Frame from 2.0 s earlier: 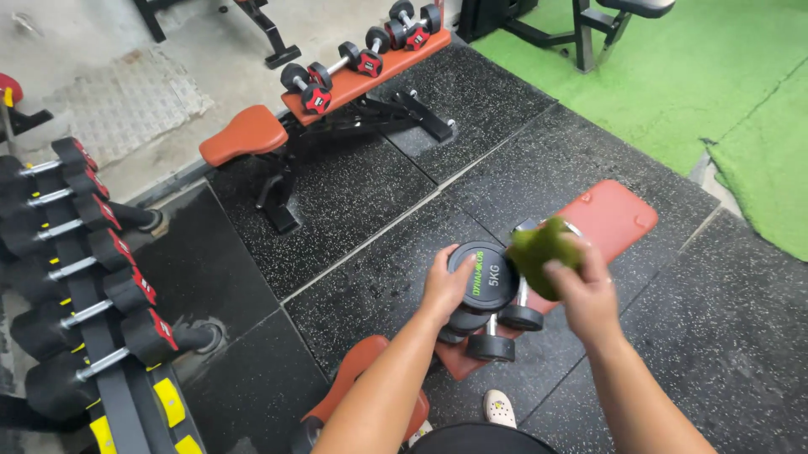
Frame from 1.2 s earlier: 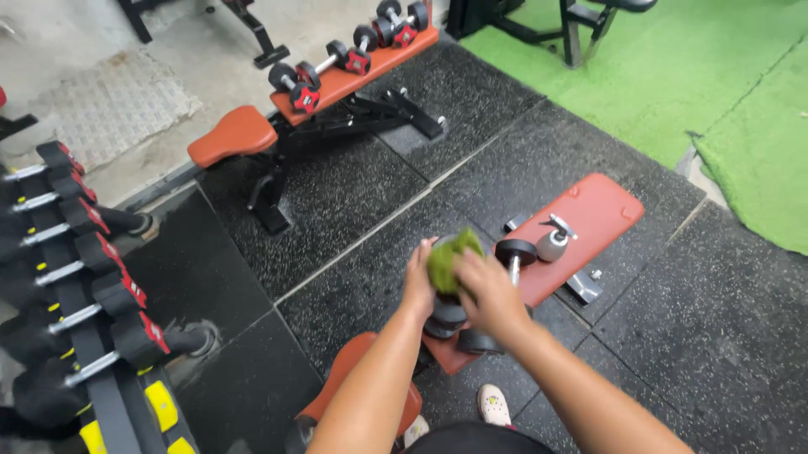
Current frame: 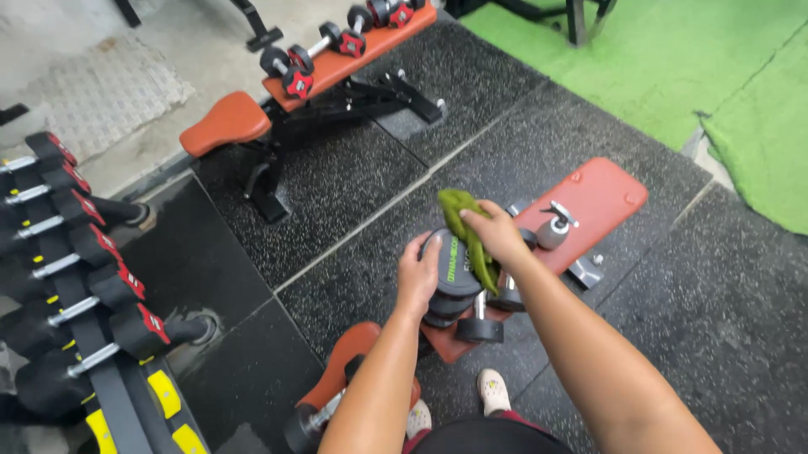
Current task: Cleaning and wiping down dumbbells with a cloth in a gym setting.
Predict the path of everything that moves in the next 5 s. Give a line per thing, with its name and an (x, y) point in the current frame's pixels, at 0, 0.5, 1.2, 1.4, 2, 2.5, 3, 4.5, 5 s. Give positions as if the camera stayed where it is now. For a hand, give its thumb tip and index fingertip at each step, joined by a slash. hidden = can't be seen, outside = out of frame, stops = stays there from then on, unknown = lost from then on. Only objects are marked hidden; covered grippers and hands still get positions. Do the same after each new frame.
olive green cloth: (467, 231) (474, 237) (507, 262) (505, 216) (449, 231) (458, 230) (533, 281) (473, 282) (527, 275)
black 5KG dumbbell with green lettering: (449, 277) (451, 279) (457, 280) (452, 279) (454, 281) (456, 280) (449, 280) (439, 290) (447, 279)
right hand: (464, 213)/(467, 205) (472, 214)/(470, 211) (517, 240)/(496, 240) (517, 204)/(501, 196) (445, 214)/(457, 214) (457, 210)/(456, 215) (545, 254)/(519, 253) (497, 266)/(482, 267) (561, 268)/(547, 254)

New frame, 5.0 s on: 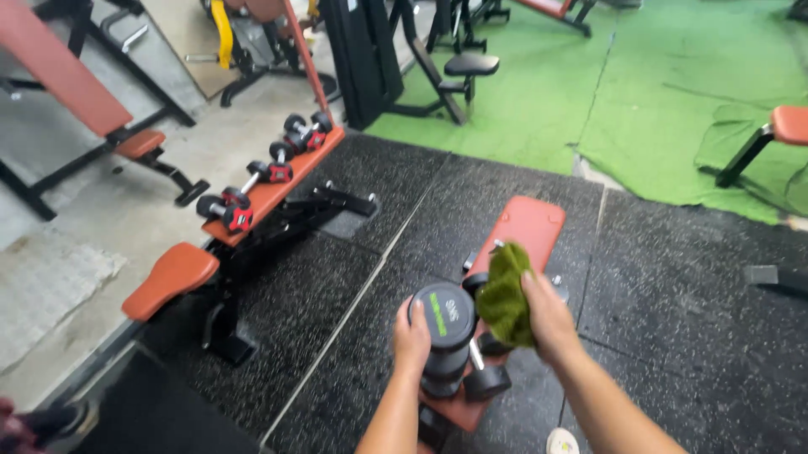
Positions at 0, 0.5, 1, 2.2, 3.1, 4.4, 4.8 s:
olive green cloth: (506, 295) (424, 323) (466, 302) (467, 296) (426, 314) (481, 348) (501, 286)
black 5KG dumbbell with green lettering: (444, 333) (439, 357) (446, 344) (450, 339) (444, 365) (445, 326) (444, 326)
left hand: (417, 306)/(413, 299) (408, 304)/(422, 291) (420, 310)/(415, 303) (418, 315)/(417, 306) (425, 322)/(413, 309) (411, 304)/(410, 298) (411, 305)/(411, 298)
right hand: (529, 277)/(513, 272) (419, 312)/(424, 281) (473, 277)/(476, 274) (472, 270)/(470, 265) (427, 327)/(417, 300) (492, 326)/(482, 321) (522, 266)/(500, 261)

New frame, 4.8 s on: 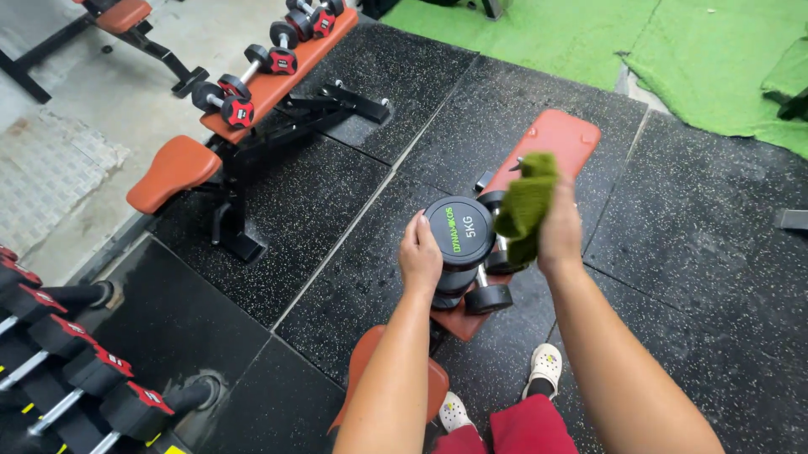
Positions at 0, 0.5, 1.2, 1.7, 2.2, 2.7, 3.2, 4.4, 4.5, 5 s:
olive green cloth: (526, 207) (457, 191) (475, 289) (447, 306) (446, 235) (476, 215) hidden (409, 207) (412, 198) (489, 219)
black 5KG dumbbell with green lettering: (456, 245) (456, 247) (452, 246) (454, 251) (462, 269) (484, 217) (455, 258) (434, 268) (435, 264) (441, 239)
left hand: (422, 220)/(423, 212) (423, 220)/(422, 213) (430, 221)/(419, 216) (432, 231)/(433, 224) (447, 259)/(449, 243) (462, 250)/(447, 220) (434, 228)/(411, 217) (400, 225)/(411, 221) (402, 223)/(411, 219) (406, 208)/(405, 209)
right hand: (556, 187)/(529, 179) (461, 186)/(471, 184) (493, 251)/(458, 259) (473, 238)/(444, 243) (488, 208)/(460, 215) (477, 188)/(459, 197) (440, 274)/(432, 249) (404, 221)/(415, 202) (411, 205)/(423, 195) (485, 200)/(475, 203)

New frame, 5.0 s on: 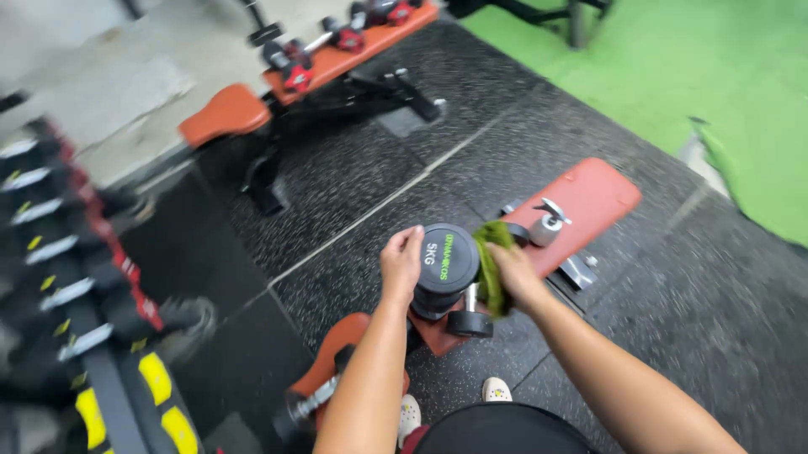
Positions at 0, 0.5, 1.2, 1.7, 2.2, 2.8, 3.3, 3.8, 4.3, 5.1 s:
olive green cloth: (494, 262) (457, 241) (507, 267) (529, 258) (446, 248) (519, 281) (438, 266) (464, 261) (457, 240) (470, 261)
black 5KG dumbbell with green lettering: (442, 267) (459, 278) (473, 263) (454, 272) (436, 296) (449, 281) (444, 299) (465, 287) (474, 280) (478, 290)
left hand: (418, 229)/(418, 228) (428, 231)/(428, 235) (445, 221)/(436, 237) (428, 227)/(429, 244) (418, 237)/(432, 250) (422, 239)/(429, 254) (387, 254)/(397, 243) (509, 251)/(475, 217) (452, 230)/(436, 233) (490, 284)/(459, 262)
right hand: (495, 243)/(486, 243) (473, 253)/(456, 225) (501, 258)/(492, 252) (506, 273)/(506, 253) (448, 251)/(458, 230) (527, 272)/(516, 265) (458, 258)/(474, 217) (511, 224)/(486, 225) (504, 229)/(485, 231) (495, 242)/(482, 235)

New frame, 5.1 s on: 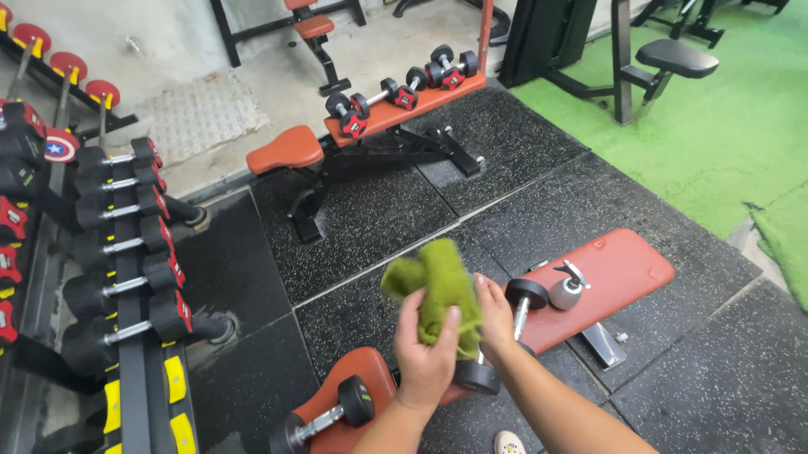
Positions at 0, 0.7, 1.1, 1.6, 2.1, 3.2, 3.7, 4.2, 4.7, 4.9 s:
olive green cloth: (437, 290) (466, 277) (460, 282) (422, 315) (491, 393) (454, 310) (450, 270) (497, 292) (482, 291) (444, 291)
black 5KG dumbbell with green lettering: (460, 330) (456, 331) (450, 327) (454, 322) (455, 316) (454, 331) (464, 328) (459, 312) (447, 321) (439, 333)
left hand: (451, 315)/(428, 290) (499, 297)/(483, 271) (463, 268)/(446, 269) (430, 290)/(432, 293) (515, 379)/(499, 347) (407, 276)/(430, 278) (439, 285)/(441, 276) (440, 271)/(443, 266) (432, 280)/(442, 274) (430, 283)/(443, 275)
right hand: (482, 286)/(472, 277) (488, 287)/(481, 277) (481, 293)/(469, 286) (488, 288)/(473, 284) (493, 291)/(477, 286) (441, 326)/(447, 273) (447, 274)/(454, 251) (495, 284)/(496, 273) (478, 291)/(499, 267) (437, 289)/(461, 261)

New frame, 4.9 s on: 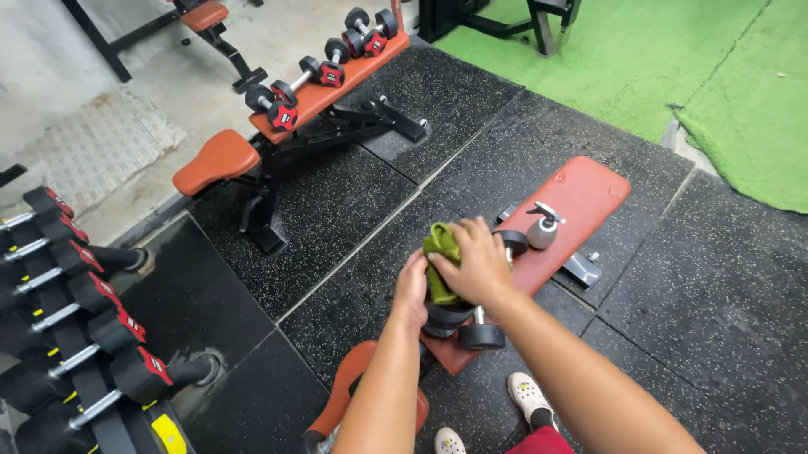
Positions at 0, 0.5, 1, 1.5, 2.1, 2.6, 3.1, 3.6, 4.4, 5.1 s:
olive green cloth: (442, 259) (481, 298) (464, 262) (489, 238) (521, 304) (450, 257) (514, 276) (485, 289) (484, 282) hidden
black 5KG dumbbell with green lettering: (446, 300) (452, 280) (448, 288) (458, 280) (458, 282) (449, 303) (457, 265) (457, 257) (456, 254) (477, 293)
left hand: (423, 255)/(433, 243) (426, 248)/(431, 241) (431, 247)/(429, 242) (432, 247)/(430, 243) (431, 246)/(429, 244) (413, 252)/(430, 254) (430, 232)/(426, 235) (429, 229)/(420, 236) (424, 221)/(419, 233) (446, 268)/(441, 270)
right hand: (436, 259)/(450, 225) (487, 329)/(480, 305) (465, 286)/(468, 256) (487, 230)/(481, 230) (521, 295)/(516, 289) (433, 274)/(435, 252) (517, 285)/(504, 265) (466, 265)/(453, 257) (473, 264)/(457, 261) (453, 277)/(440, 284)

